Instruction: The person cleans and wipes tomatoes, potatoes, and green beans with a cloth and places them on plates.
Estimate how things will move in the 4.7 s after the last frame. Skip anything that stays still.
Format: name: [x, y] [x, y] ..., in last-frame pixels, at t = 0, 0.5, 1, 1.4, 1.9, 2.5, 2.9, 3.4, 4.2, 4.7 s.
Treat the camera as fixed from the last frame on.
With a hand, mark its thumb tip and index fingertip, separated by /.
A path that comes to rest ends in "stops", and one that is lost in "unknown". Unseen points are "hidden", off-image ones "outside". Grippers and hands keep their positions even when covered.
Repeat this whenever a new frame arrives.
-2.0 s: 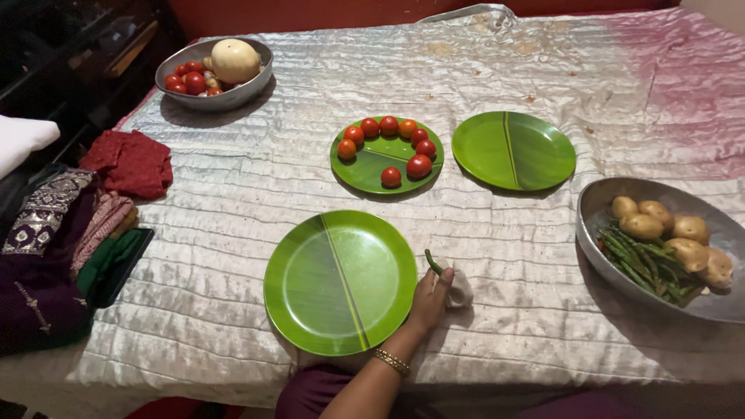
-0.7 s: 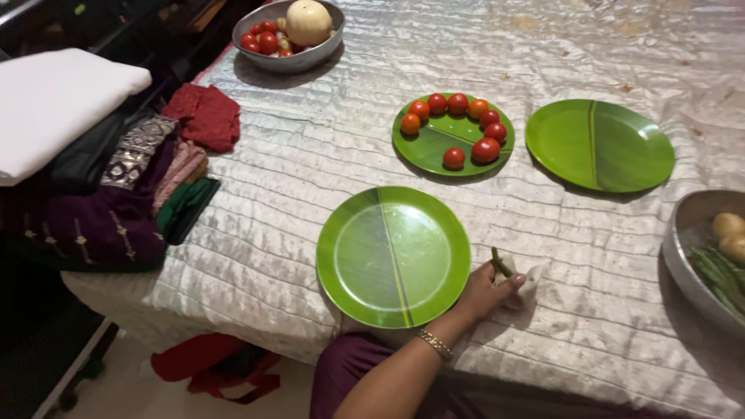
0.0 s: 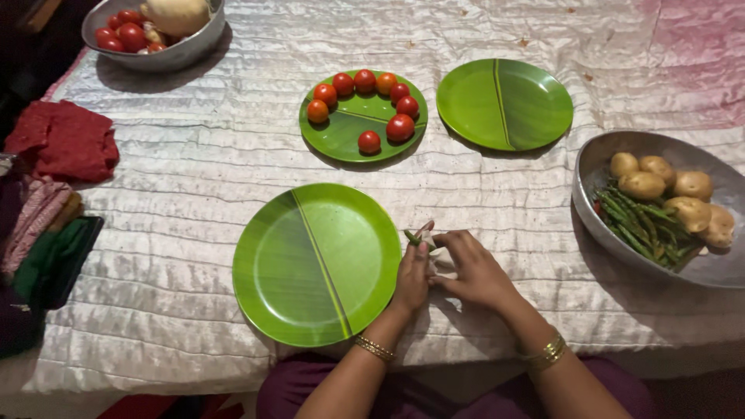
large green leaf-pattern plate: [317, 264] [317, 264] [317, 264] [317, 264] [317, 264] [317, 264] [317, 264] [271, 221] [278, 219] [278, 219]
small white cloth: [439, 258] [454, 236] [449, 241] [484, 233] [454, 242] [477, 227] [487, 234] [486, 238] [475, 236] [453, 240]
green bean: [417, 241] [370, 235] [441, 247] [445, 249] [444, 237] [462, 232] [479, 228] [475, 230] [445, 225] [461, 231]
left hand: [422, 245]/[431, 229] [375, 237]/[393, 229] [438, 266]/[437, 251] [438, 262]/[432, 253] [426, 254]/[421, 260] [460, 282]/[449, 232] [450, 271]/[418, 233] [342, 221]/[342, 214] [427, 247]/[437, 246] [442, 255]/[447, 251]
right hand: [435, 278]/[437, 238] [462, 251]/[455, 234] [434, 259]/[437, 230] [471, 230]/[464, 232] [441, 248]/[434, 250] [463, 231]/[461, 234] [490, 221]/[482, 228] [478, 227]/[476, 226] [474, 225]/[469, 212] [443, 246]/[438, 242]

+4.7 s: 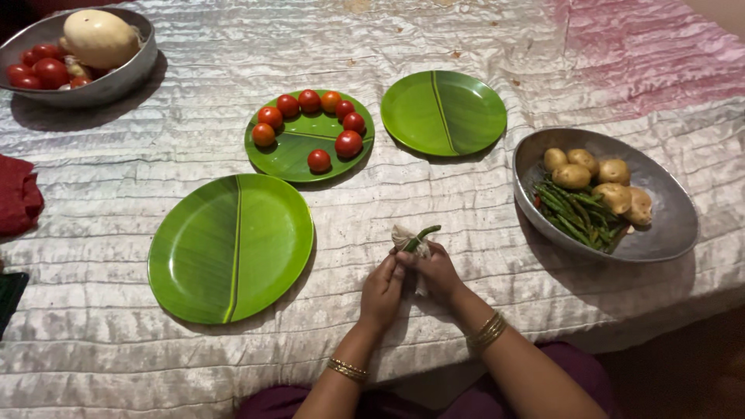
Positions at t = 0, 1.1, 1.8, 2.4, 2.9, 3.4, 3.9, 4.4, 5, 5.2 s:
small white cloth: [411, 248] [407, 249] [440, 245] [421, 243] [418, 248] [419, 246] [432, 246] [437, 240] [409, 242] [401, 252]
green bean: [418, 237] [412, 240] [412, 247] [407, 232] [412, 231] [414, 232] [417, 240] [410, 248] [393, 238] [400, 249]
left hand: [402, 264]/[407, 259] [395, 259]/[402, 272] [397, 257]/[400, 275] [395, 258]/[401, 266] [396, 257]/[403, 251] [398, 258]/[399, 260] [400, 259]/[401, 264] [398, 258]/[396, 259] [374, 248]/[373, 244] [384, 252]/[380, 246]
right hand: [402, 255]/[397, 252] [399, 258]/[390, 247] [447, 223]/[436, 230] [407, 247]/[404, 241] [403, 253]/[396, 249] [407, 248]/[400, 248] [430, 229]/[419, 233] [434, 226]/[429, 233] [426, 235]/[423, 208] [398, 258]/[397, 214]

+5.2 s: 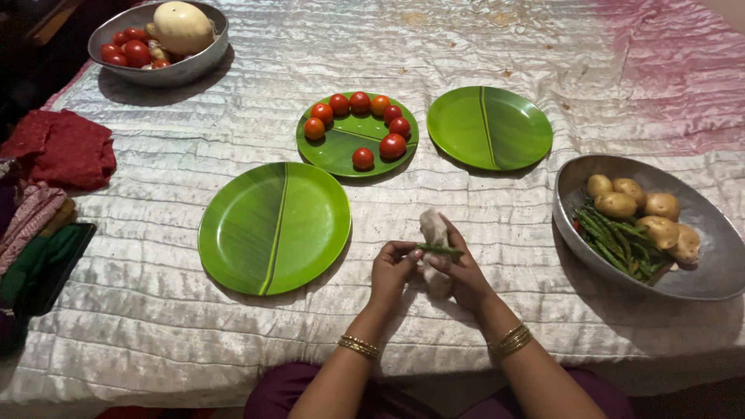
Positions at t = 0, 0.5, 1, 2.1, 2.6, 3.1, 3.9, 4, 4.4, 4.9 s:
small white cloth: [435, 253] [442, 257] [442, 250] [452, 253] [449, 249] [430, 244] [572, 186] [578, 199] [576, 200] [648, 204]
green bean: [435, 249] [435, 249] [431, 238] [222, 204] [221, 208] [236, 208] stops
left hand: [418, 251]/[415, 245] [422, 255]/[418, 251] [415, 246]/[414, 246] [209, 215]/[204, 217] [209, 220]/[198, 222] [489, 343]/[523, 308] [436, 274]/[434, 242] [436, 272]/[434, 240] [433, 269]/[434, 248] [436, 271]/[436, 252]
right hand: [432, 257]/[436, 216] [442, 242]/[431, 236] [438, 246]/[441, 228] [460, 229]/[453, 236] [457, 230]/[448, 229] [431, 219]/[433, 222] [574, 194]/[574, 183] [581, 201]/[588, 193] [581, 210]/[583, 194] [658, 195]/[655, 177]

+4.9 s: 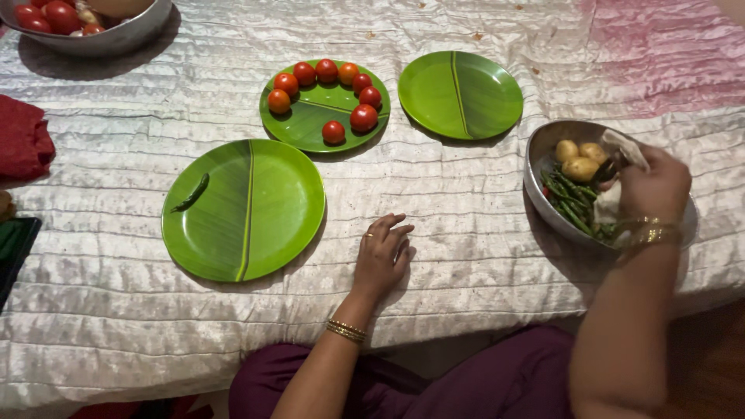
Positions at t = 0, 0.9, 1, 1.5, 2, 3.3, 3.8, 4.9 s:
small white cloth: [616, 172] [605, 193] [616, 190] [635, 201] [647, 198] [418, 236] [424, 249] [439, 238]
green bean: [600, 175] [558, 182] [567, 182] [594, 191] [603, 204] [385, 215] [426, 214] [423, 223]
left hand: [412, 248]/[411, 228] [407, 247]/[408, 230] [408, 247]/[409, 231] [409, 246]/[410, 232] [413, 245]/[413, 232] [381, 232]/[378, 206] [412, 238]/[400, 209] [411, 230]/[412, 236]
right hand: [626, 163]/[624, 145] [600, 190]/[614, 186] [610, 189]/[624, 184] [640, 186]/[654, 178] [652, 191]/[663, 197] [410, 219]/[408, 200] [416, 222]/[410, 218] [444, 203]/[435, 204]

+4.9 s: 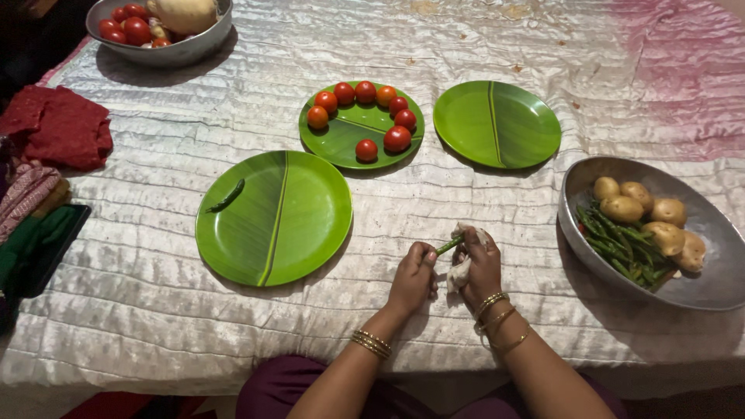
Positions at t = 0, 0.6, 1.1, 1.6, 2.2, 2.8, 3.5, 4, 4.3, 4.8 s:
small white cloth: [462, 263] [449, 252] [443, 267] [455, 260] [460, 258] [461, 259] [469, 277] [453, 253] [438, 253] [445, 262]
green bean: [447, 247] [438, 236] [456, 235] [453, 238] [443, 240] [443, 239] [447, 241] [435, 232] [446, 237] [450, 231]
left hand: [434, 252]/[436, 259] [415, 243]/[424, 257] [431, 250]/[435, 262] [433, 252]/[435, 266] [426, 249]/[431, 264] [426, 246]/[424, 254] [424, 245]/[425, 252] [420, 246]/[421, 242] [425, 250]/[425, 246] [429, 253]/[427, 252]
right hand: [470, 228]/[461, 229] [470, 230]/[448, 228] [438, 243]/[429, 243] [464, 228]/[448, 230] [466, 227]/[457, 219] [468, 223]/[455, 232] [472, 229]/[463, 242] [447, 238]/[445, 220] [430, 248]/[424, 230] [444, 239]/[432, 234]

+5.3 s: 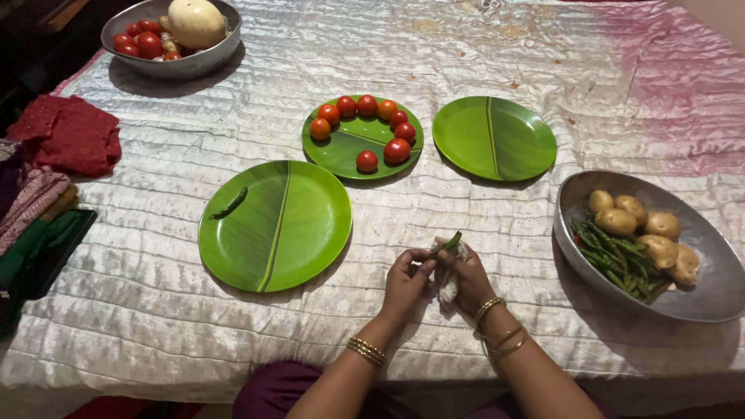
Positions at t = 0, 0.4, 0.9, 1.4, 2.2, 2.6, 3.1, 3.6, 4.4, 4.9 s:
small white cloth: [448, 270] [453, 269] [466, 265] [444, 280] [465, 276] [462, 279] [462, 277] [464, 278] [465, 276] [446, 255]
green bean: [446, 246] [443, 253] [433, 244] [449, 252] [423, 239] [238, 207] [237, 222] [233, 211] [229, 205] [229, 205]
left hand: [432, 262]/[430, 257] [433, 264]/[432, 261] [420, 256]/[422, 256] [425, 260]/[431, 271] [413, 252]/[418, 259] [244, 216]/[236, 214] [231, 232]/[227, 228] [230, 222]/[215, 218] [262, 216]/[241, 198] [417, 260]/[401, 235]
right hand: [443, 252]/[438, 244] [457, 242]/[453, 248] [478, 230]/[472, 239] [431, 263]/[432, 258] [475, 234]/[472, 241] [469, 237]/[461, 245] [468, 237]/[461, 245] [471, 237]/[466, 245] [472, 234]/[465, 241] [472, 227]/[436, 222]

